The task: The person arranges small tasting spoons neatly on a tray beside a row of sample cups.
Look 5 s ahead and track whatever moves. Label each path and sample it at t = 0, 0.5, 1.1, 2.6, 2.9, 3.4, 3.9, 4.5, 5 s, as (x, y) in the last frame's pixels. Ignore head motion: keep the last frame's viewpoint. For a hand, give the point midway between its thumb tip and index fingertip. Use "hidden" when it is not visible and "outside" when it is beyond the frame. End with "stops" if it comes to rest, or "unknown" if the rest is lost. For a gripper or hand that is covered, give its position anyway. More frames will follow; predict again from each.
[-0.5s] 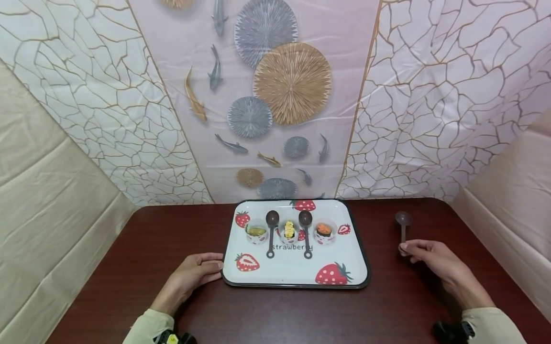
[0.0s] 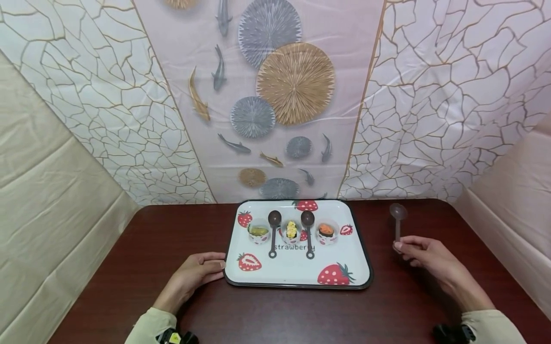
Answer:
dark brown plastic tasting spoon: (398, 225) (393, 218) (378, 218) (351, 228) (348, 231) stops
right hand: (399, 242) (390, 241) (378, 241) (357, 250) stops

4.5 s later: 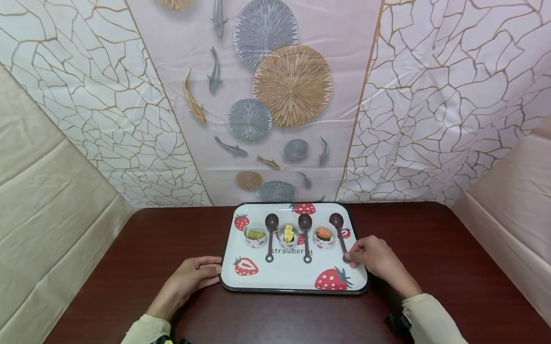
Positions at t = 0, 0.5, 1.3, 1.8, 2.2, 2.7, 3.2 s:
right hand: (353, 257) (353, 255) (353, 257) (354, 256) (359, 245) (365, 254) unknown

